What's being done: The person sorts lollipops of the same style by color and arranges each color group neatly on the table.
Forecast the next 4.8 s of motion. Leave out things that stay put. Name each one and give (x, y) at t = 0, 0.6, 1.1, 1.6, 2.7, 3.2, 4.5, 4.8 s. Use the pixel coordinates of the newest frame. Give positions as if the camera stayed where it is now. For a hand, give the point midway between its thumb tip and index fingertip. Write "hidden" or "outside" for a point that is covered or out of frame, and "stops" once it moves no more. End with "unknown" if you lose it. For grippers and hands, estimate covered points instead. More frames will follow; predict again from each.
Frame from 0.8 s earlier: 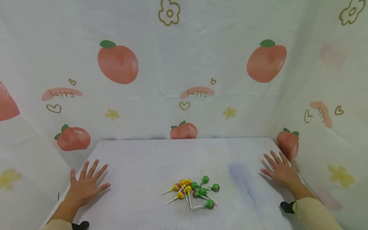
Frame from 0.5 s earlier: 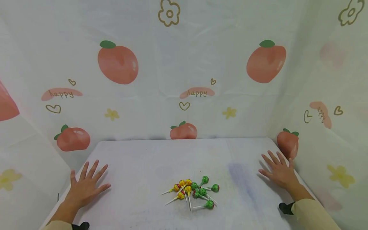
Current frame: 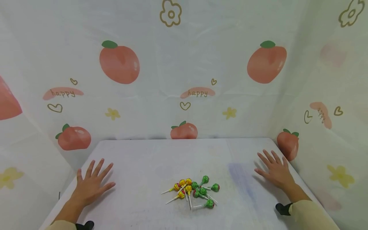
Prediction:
left hand: (110, 174) (118, 175) (128, 175) (135, 168) (160, 171) (171, 179) (177, 188) (176, 187)
right hand: (257, 162) (244, 165) (232, 167) (224, 167) (196, 165) (187, 173) (179, 185) (179, 185)

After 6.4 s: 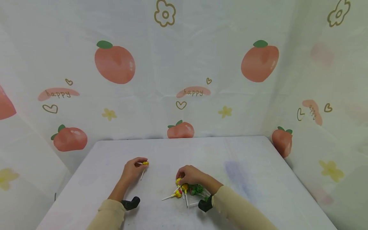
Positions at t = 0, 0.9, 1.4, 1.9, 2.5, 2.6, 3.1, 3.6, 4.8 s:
yellow lollipop: (178, 181) (178, 182) (178, 181) (177, 176) (174, 166) (173, 164) (169, 160) (165, 157) (156, 167)
right hand: (175, 184) (175, 185) (175, 184) (174, 179) (171, 168) (170, 166) (166, 160) (161, 158) (155, 167)

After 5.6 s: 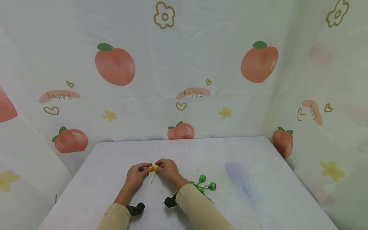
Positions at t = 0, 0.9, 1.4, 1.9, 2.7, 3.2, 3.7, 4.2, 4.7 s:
yellow lollipop: (185, 183) (185, 183) (185, 183) (185, 183) (185, 183) (185, 183) (185, 182) (185, 182) (184, 173)
right hand: (153, 168) (154, 167) (155, 166) (159, 164) (177, 171) (180, 179) (181, 184) (181, 184) (179, 176)

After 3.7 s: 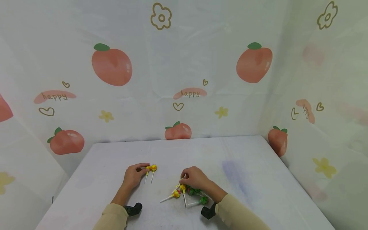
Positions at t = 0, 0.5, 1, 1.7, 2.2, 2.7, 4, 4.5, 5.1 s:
yellow lollipop: (182, 181) (182, 181) (181, 173) (172, 158) (167, 159) (161, 165) (159, 168) stops
right hand: (178, 183) (179, 183) (177, 175) (169, 159) (163, 160) (159, 166) stops

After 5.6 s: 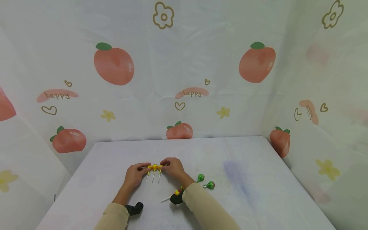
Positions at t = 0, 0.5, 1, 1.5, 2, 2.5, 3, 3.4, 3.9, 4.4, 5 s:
yellow lollipop: (184, 187) (184, 187) (184, 187) (184, 187) (184, 187) (184, 188) (184, 186) (182, 175) (178, 161) (173, 158) (170, 164)
right hand: (158, 167) (160, 166) (165, 165) (173, 170) (179, 185) (180, 191) (180, 189) (178, 177) (174, 163) (169, 160) (167, 166)

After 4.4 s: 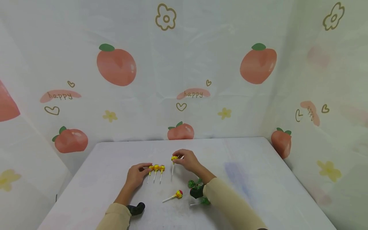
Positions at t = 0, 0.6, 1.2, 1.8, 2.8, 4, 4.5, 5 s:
yellow lollipop: (174, 158) (171, 164) (168, 167) stops
right hand: (171, 160) (168, 166) (165, 169) (165, 169) (165, 169) (169, 174) (173, 192) (175, 197)

